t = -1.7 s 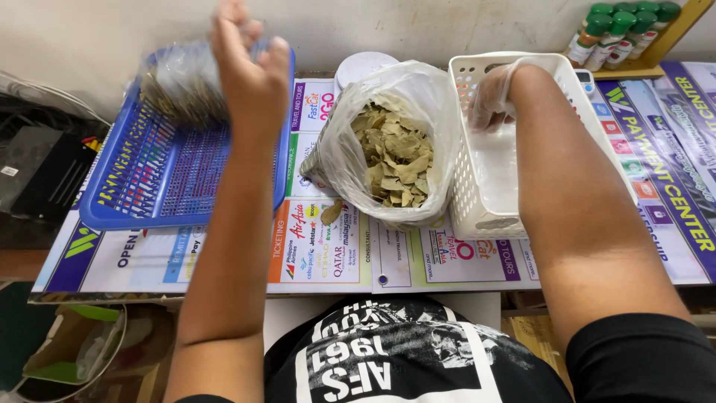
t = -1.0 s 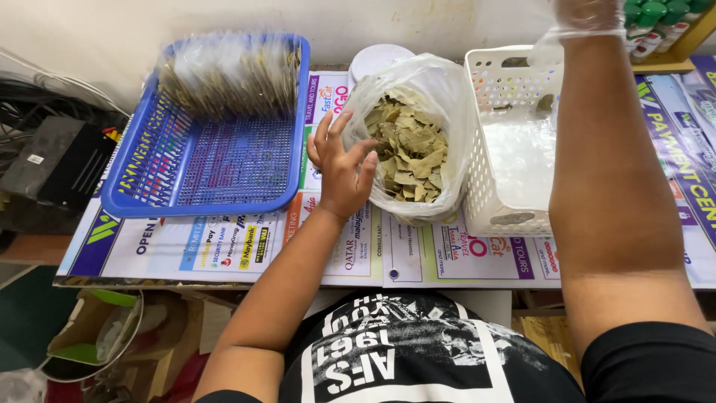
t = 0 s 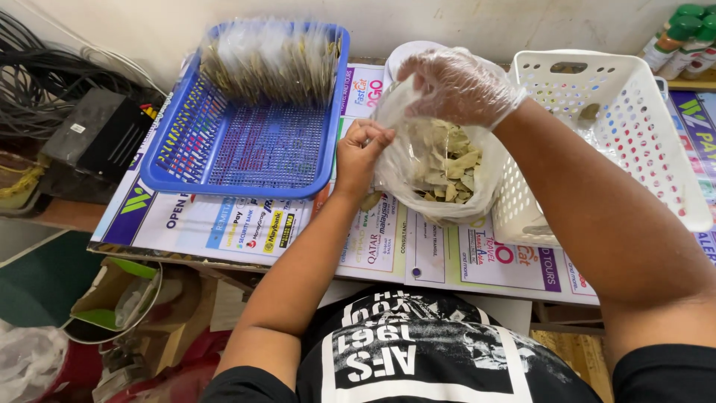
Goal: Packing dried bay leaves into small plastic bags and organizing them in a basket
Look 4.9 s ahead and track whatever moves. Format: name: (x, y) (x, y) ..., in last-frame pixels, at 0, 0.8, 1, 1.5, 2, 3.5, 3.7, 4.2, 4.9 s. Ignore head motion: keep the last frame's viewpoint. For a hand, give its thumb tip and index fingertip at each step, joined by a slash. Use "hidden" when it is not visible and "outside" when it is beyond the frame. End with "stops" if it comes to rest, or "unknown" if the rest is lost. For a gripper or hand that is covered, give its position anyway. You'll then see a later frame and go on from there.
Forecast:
small clear plastic bag: (407, 140) (403, 147) (404, 150) (402, 145) (399, 149) (402, 123) (396, 139) (396, 144) (393, 144)
left hand: (393, 132)/(386, 144) (389, 131)/(387, 135) (391, 134)/(387, 139) (397, 138)/(392, 146) (389, 132)/(395, 151) (417, 154)/(363, 99) (421, 165)/(367, 109) (411, 168)/(379, 115) (407, 165)/(371, 113)
right hand: (408, 109)/(402, 80) (620, 35)/(611, 29) (440, 68)/(433, 52) (396, 124)/(382, 100) (391, 106)/(394, 123) (421, 59)/(424, 61) (459, 108)/(446, 118) (449, 189)/(427, 166) (446, 126)/(438, 110)

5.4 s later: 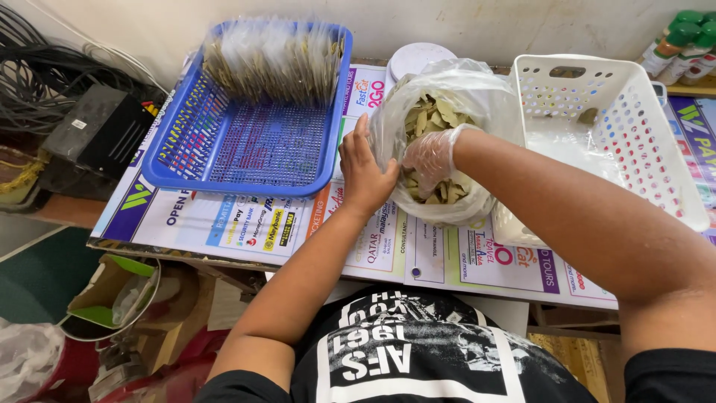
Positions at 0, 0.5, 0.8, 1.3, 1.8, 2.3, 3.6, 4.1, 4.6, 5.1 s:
small clear plastic bag: (389, 140) (395, 142) (402, 145) (405, 144) (406, 146) (412, 146) (400, 149) (400, 152) (403, 151) (402, 146)
bunch of dried bay leaves: hidden hidden (461, 121) (453, 99) (446, 114) (436, 99) hidden hidden hidden hidden
bunch of dried bay leaves: hidden hidden hidden hidden hidden hidden hidden (453, 101) (411, 134) (410, 130)
left hand: (392, 164)/(364, 115) (412, 165)/(372, 114) (427, 174)/(378, 115) (422, 173)/(379, 116) (419, 178)/(386, 118) (415, 182)/(396, 120) (409, 177)/(379, 115) stops
right hand: (418, 196)/(420, 169) (447, 121)/(444, 117) (459, 129)/(469, 129) (468, 96)/(452, 87) (460, 125)/(440, 120) (445, 106)/(433, 87) (442, 137)/(445, 125) (462, 96)/(451, 79) (418, 128)/(407, 115) (428, 118)/(424, 106)

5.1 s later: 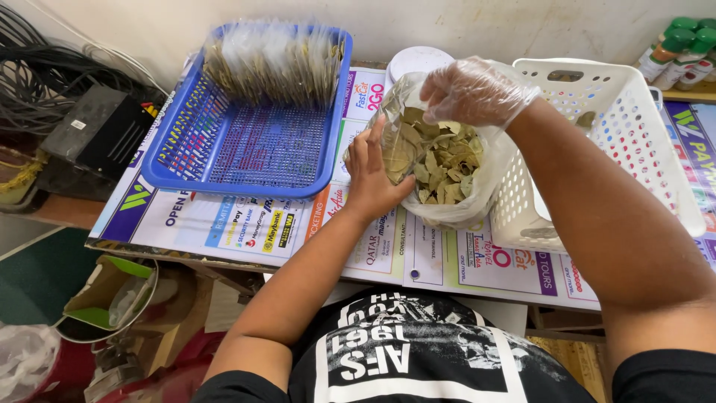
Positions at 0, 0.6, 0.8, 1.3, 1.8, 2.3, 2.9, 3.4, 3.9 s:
small clear plastic bag: (402, 148) (402, 141) (406, 115) (405, 124) (404, 135) (401, 134) (394, 142) (400, 131) (402, 133)
left hand: (414, 179)/(381, 118) (421, 174)/(362, 112) (402, 153)/(348, 110) (381, 139)/(395, 121) (388, 149)/(396, 124) (383, 144)/(402, 130) (382, 141)/(400, 132) (383, 144)/(397, 130) (381, 140)/(389, 132)
right hand: (427, 120)/(424, 108) (418, 117)/(414, 115) (432, 91)/(425, 83) (432, 88)/(425, 79) (416, 101)/(415, 94) (410, 115)/(409, 109) (416, 146)/(408, 128) (421, 96)/(417, 101) (431, 84)/(423, 84)

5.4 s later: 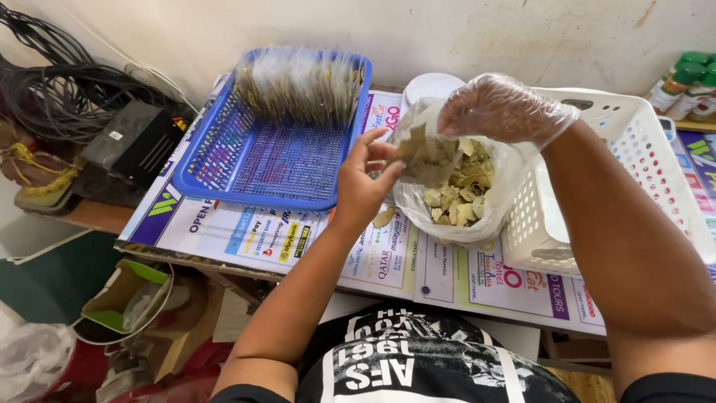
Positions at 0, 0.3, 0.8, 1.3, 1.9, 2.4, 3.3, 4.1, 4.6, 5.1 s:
small clear plastic bag: (423, 154) (413, 165) (247, 85) (236, 110) (241, 121) (237, 122) (246, 119) stops
left hand: (403, 164)/(388, 129) (401, 172)/(411, 155) (226, 80)/(227, 85) (224, 103)/(213, 103) (225, 116)/(212, 108) (208, 113)/(213, 111) (309, 94)/(285, 67) (416, 159)/(415, 137) stops
right hand: (442, 136)/(438, 135) (439, 117)/(429, 116) (444, 104)/(439, 95) (439, 116)/(435, 110) (440, 123)/(436, 115) (446, 114)/(443, 106) (534, 69)/(541, 86) (545, 163)/(544, 155) (564, 134)/(560, 135) unknown

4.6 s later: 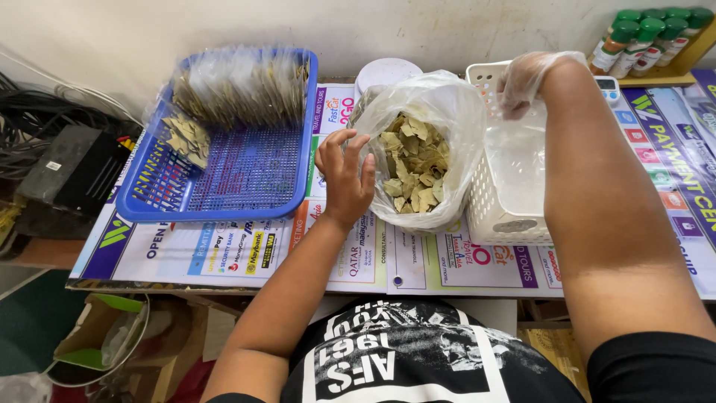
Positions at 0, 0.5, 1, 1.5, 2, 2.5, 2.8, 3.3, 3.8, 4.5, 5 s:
small clear plastic bag: hidden hidden (398, 174) (391, 162) (390, 168) (400, 159) (393, 152) (393, 150) (377, 140) (379, 152) (381, 155)
left hand: (369, 158)/(369, 141) (365, 157)/(365, 140) (382, 160)/(392, 158) (383, 161)/(382, 171) (374, 164)/(387, 178) (378, 164)/(372, 172) (370, 155)/(365, 153) (364, 147)/(363, 147) (368, 153)/(357, 126) (400, 175)/(345, 127) (397, 182)/(350, 127)

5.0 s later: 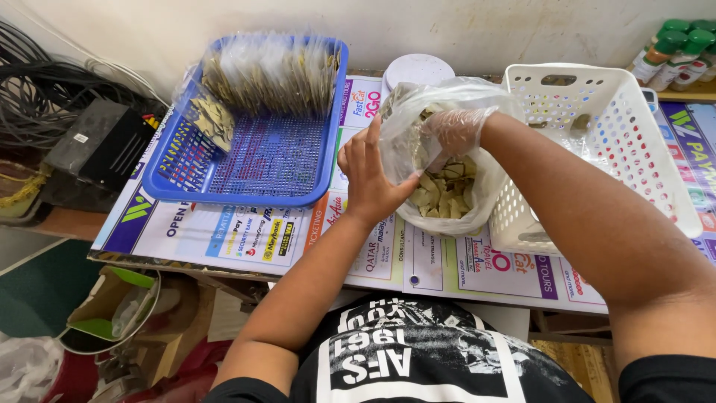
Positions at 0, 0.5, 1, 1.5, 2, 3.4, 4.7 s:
small clear plastic bag: (404, 149) (405, 150) (434, 189) (411, 155) (416, 154) (416, 159) (419, 153)
bunch of dried bay leaves: hidden (449, 119) (447, 105) (444, 108) (443, 89) (437, 75) (453, 63)
left hand: (417, 177)/(376, 118) (420, 175)/(377, 120) (444, 209)/(432, 155) (420, 178)/(392, 125) (424, 180)/(394, 126) (407, 130)/(418, 127) (414, 139)/(418, 140)
right hand: (439, 146)/(442, 127) (453, 128)/(444, 123) (444, 110)/(433, 103) (453, 110)/(436, 100) (455, 94)/(438, 76) (438, 84)/(423, 70) (454, 72)/(448, 51)

